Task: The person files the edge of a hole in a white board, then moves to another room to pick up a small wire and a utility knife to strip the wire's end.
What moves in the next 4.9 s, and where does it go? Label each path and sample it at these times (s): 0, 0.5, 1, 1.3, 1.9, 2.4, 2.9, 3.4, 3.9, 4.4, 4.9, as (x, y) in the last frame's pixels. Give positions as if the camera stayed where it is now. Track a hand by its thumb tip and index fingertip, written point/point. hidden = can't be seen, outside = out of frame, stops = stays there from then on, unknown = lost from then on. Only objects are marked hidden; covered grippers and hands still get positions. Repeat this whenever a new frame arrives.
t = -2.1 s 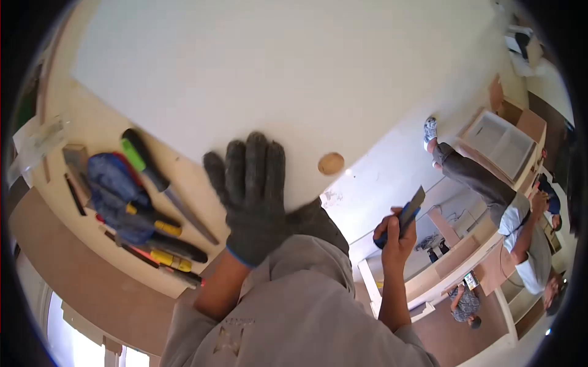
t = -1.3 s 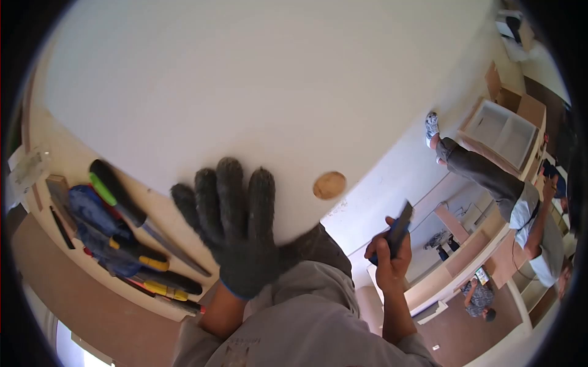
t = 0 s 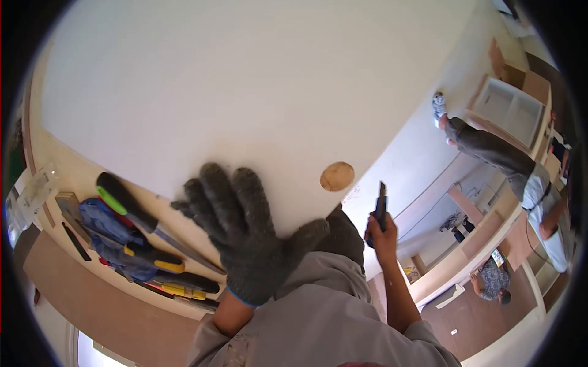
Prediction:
white board with round hole: (257, 83) (257, 83) (257, 83) (257, 83) (257, 83) (257, 83) outside outside hidden outside outside
blue and black utility knife: (378, 215) (380, 212) (418, 224) (375, 240) (396, 250) (489, 192) hidden hidden (515, 91) (479, 174) (505, 77)
left hand: (315, 216)/(240, 165) (316, 221)/(241, 156) (320, 228)/(254, 159) (314, 230)/(250, 159) (315, 234)/(244, 165) (366, 204)/(344, 147) (341, 230)/(267, 235) (297, 238)/(244, 235) (149, 58)/(117, 102) (346, 220)/(295, 157) (358, 217)/(338, 198)
right hand: (370, 217)/(370, 217) (365, 212)/(368, 212) (409, 244)/(423, 211) (388, 255)/(387, 231) (432, 248)/(436, 221) (478, 188)/(473, 188) unknown

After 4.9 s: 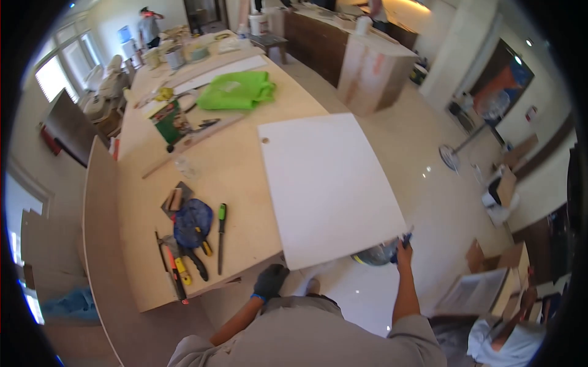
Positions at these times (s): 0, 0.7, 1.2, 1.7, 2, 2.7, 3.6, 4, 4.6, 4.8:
white board with round hole: (331, 188) (314, 191) (311, 183) stops
blue and black utility knife: (402, 246) (370, 264) (277, 266) (244, 236) (234, 232) (201, 232) (188, 226) stops
metal file with green and black handle: (221, 237) (221, 237) (222, 231) (231, 229) (216, 248) (161, 287) (237, 260) (280, 244) (278, 223) (275, 221)
left hand: (287, 272)/(284, 270) (262, 266)/(265, 269) (227, 259)/(219, 249) (221, 232)/(218, 227) (206, 244)/(203, 242) (148, 286)/(147, 282) (224, 271)/(225, 264) (228, 254)/(223, 241) (251, 244)/(240, 227) (247, 242)/(232, 226)
right hand: (399, 240)/(402, 237) (370, 254)/(366, 253) (268, 270)/(270, 257) (234, 242)/(243, 223) (226, 240)/(232, 218) (198, 232)/(198, 234) (228, 267)/(207, 250) (277, 250)/(267, 238) (281, 223)/(267, 219) (277, 221)/(264, 217)

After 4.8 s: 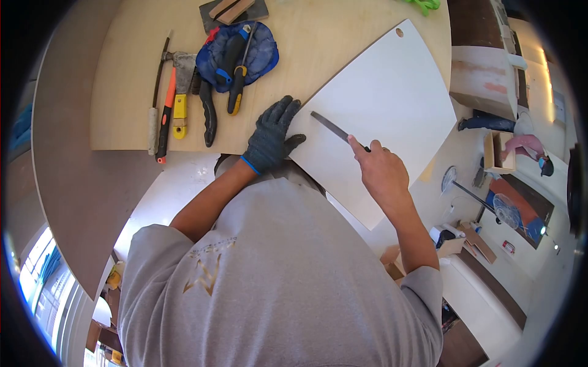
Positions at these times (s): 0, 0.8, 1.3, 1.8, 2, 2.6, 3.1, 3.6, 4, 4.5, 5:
metal file with green and black handle: (351, 140) (349, 141) (346, 134) (347, 133) (346, 133) (347, 135) (347, 136) (348, 130) stops
left hand: (304, 136)/(302, 105) (307, 144)/(316, 115) stops
right hand: (369, 161)/(356, 139) (358, 156)/(349, 138) (367, 155)/(347, 130) (366, 153)/(347, 129) (365, 153)/(346, 130) (364, 156)/(352, 134) (365, 157)/(352, 134) (369, 147)/(352, 122) (373, 144)/(349, 119) (371, 147)/(347, 119) (362, 145)/(352, 122)

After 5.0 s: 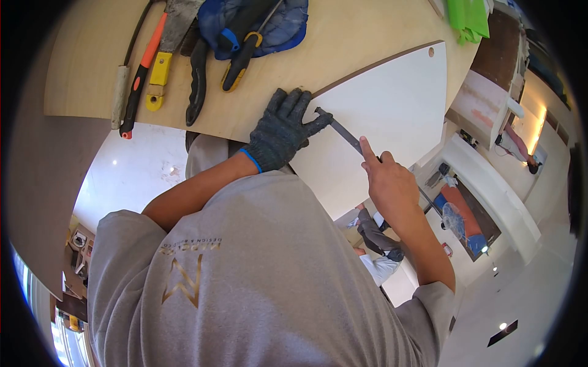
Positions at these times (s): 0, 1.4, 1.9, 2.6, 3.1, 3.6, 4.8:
metal file with green and black handle: (360, 149) (354, 146) (360, 150) (354, 142) (354, 139) (351, 141) (346, 146)
right hand: (368, 169)/(365, 141) (358, 167)/(356, 137) (369, 169)/(365, 142) (370, 167)/(352, 138) (374, 167)/(354, 135) (366, 169)/(351, 136) (359, 172)/(347, 135)

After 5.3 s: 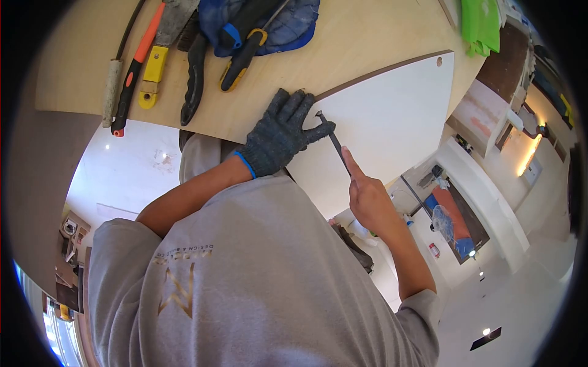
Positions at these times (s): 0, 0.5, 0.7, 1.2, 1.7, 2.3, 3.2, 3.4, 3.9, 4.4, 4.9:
metal file with green and black handle: (347, 167) (343, 170) (345, 169) (349, 154) (353, 152) (351, 151) (353, 150) (349, 159) (345, 167) (339, 171) (332, 176)
right hand: (352, 184)/(348, 147) (348, 182)/(342, 148) (352, 180)/(343, 145) (363, 185)/(347, 147) (368, 184)/(351, 146) (364, 180)/(347, 145) (371, 183)/(350, 145) (355, 180)/(344, 140) (349, 184)/(344, 144) (346, 183)/(338, 150) (336, 186)/(331, 157)

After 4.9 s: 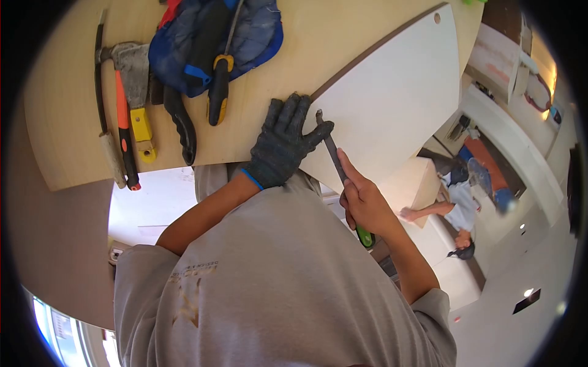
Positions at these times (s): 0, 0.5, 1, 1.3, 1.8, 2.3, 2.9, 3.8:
white board with round hole: (390, 96) (390, 96) (390, 96) (390, 96) (390, 96) (390, 96) (390, 96) (390, 118)
metal file with green and black handle: (343, 177) (339, 184) (338, 182) (333, 181) (335, 178) (337, 176) (358, 160) (352, 212)
left hand: (309, 145)/(329, 123) (309, 146)/(332, 127) (310, 145)/(333, 126) (309, 144)/(330, 123) (308, 146)/(329, 123) (308, 145)/(328, 121) (308, 146)/(330, 121) (361, 96)/(375, 71)
right hand: (348, 188)/(339, 157) (343, 192)/(336, 162) (344, 190)/(338, 159) (338, 185)/(332, 155) (335, 190)/(336, 154) (336, 190)/(339, 148) (368, 187)/(350, 149) (340, 207)/(340, 207)

